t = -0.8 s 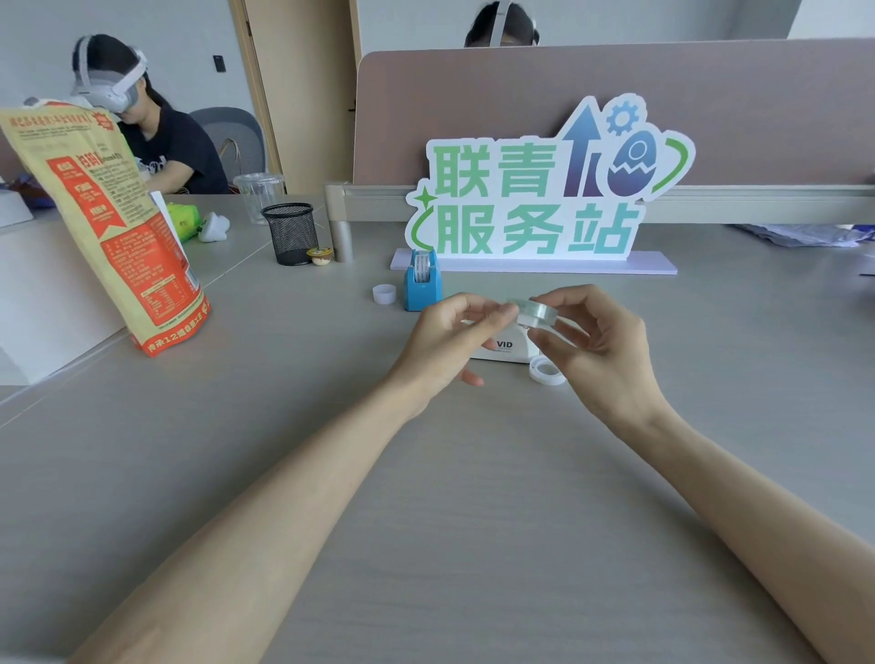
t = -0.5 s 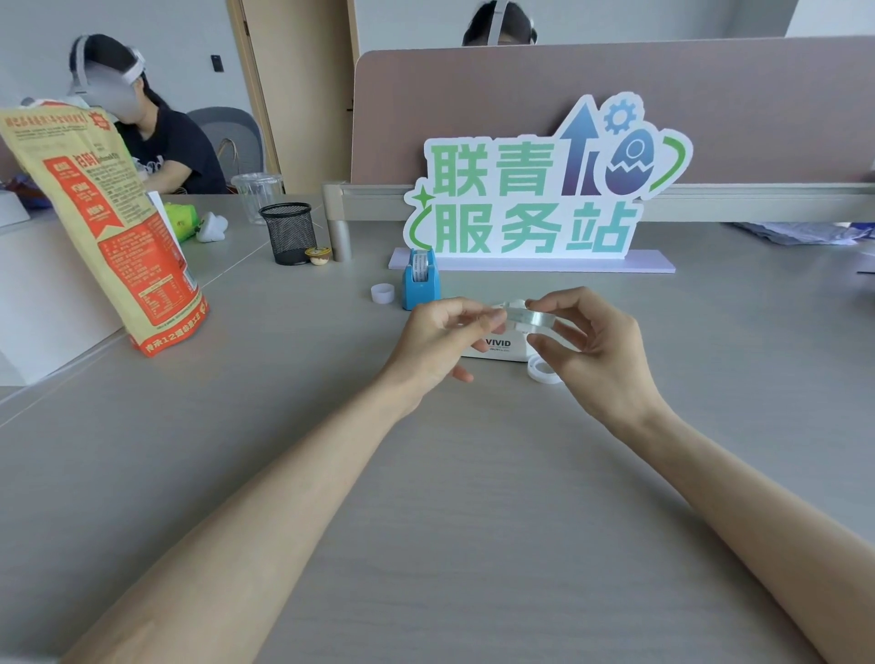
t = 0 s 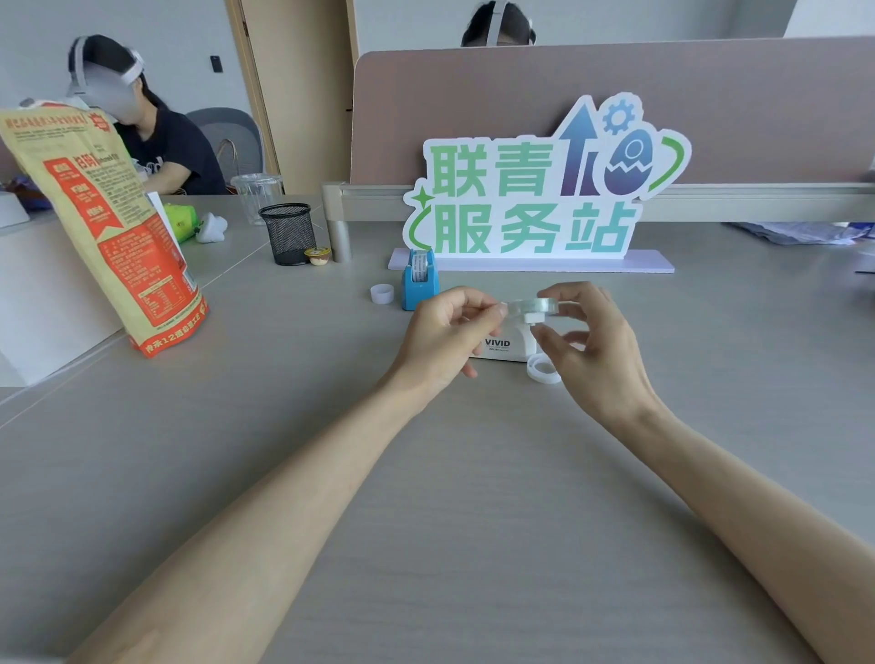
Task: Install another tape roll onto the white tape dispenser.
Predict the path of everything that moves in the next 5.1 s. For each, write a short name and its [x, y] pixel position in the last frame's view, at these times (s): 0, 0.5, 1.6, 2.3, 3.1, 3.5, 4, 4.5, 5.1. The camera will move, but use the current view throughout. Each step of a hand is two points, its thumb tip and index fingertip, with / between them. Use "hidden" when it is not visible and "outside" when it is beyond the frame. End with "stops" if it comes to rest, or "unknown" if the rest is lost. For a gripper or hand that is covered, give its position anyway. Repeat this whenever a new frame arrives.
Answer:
clear tape roll on a hub: [532, 308] [530, 309] [510, 305] [503, 313] [497, 312] stops
white tape dispenser: [496, 342] [496, 342] [496, 342] [496, 342] [496, 342] [496, 342] [496, 342] [496, 342] [477, 332]
left hand: [497, 310]/[500, 315] [494, 309]/[501, 308] [463, 292]/[465, 287] [461, 295]/[464, 286] [439, 288]/[440, 276] [420, 289]/[414, 278] [409, 290]/[394, 283] [420, 312]/[415, 299] [431, 333]/[433, 322]
right hand: [540, 324]/[540, 303] [550, 304]/[537, 307] [529, 305]/[516, 286] [517, 319]/[503, 300] [495, 331]/[499, 285] [494, 338]/[494, 284] [496, 340]/[498, 282] [503, 344]/[496, 283] [501, 341]/[503, 277]

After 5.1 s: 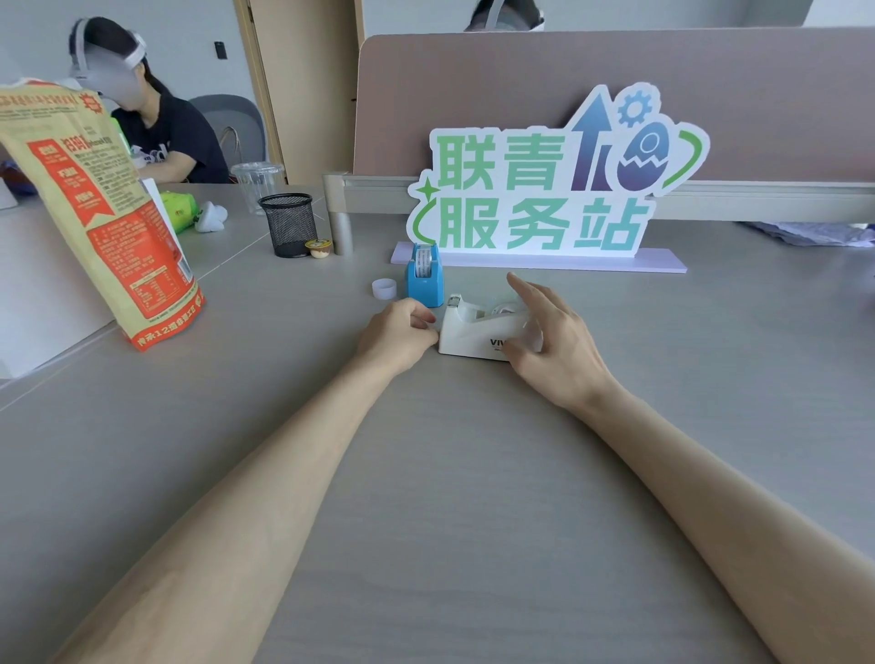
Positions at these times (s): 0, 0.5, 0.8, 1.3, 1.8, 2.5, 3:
clear tape roll on a hub: [502, 314] [510, 303] [498, 307] [493, 267] stops
white tape dispenser: [485, 335] [502, 328] [499, 330] [493, 288] stops
whitish tape roll: [548, 373] [548, 373] [548, 373] [548, 373] [548, 373] [555, 319] [546, 298]
left hand: [434, 331]/[436, 320] [466, 340]/[470, 327] [490, 357]/[484, 332] [485, 308]/[476, 303] [472, 305]/[463, 315] [468, 329]/[470, 318] [471, 326]/[476, 317]
right hand: [507, 342]/[511, 275] [500, 321]/[535, 269] [518, 330]/[505, 299] [512, 290]/[508, 289] [525, 302]/[516, 299] [547, 320]/[548, 299] [535, 299]/[539, 293]

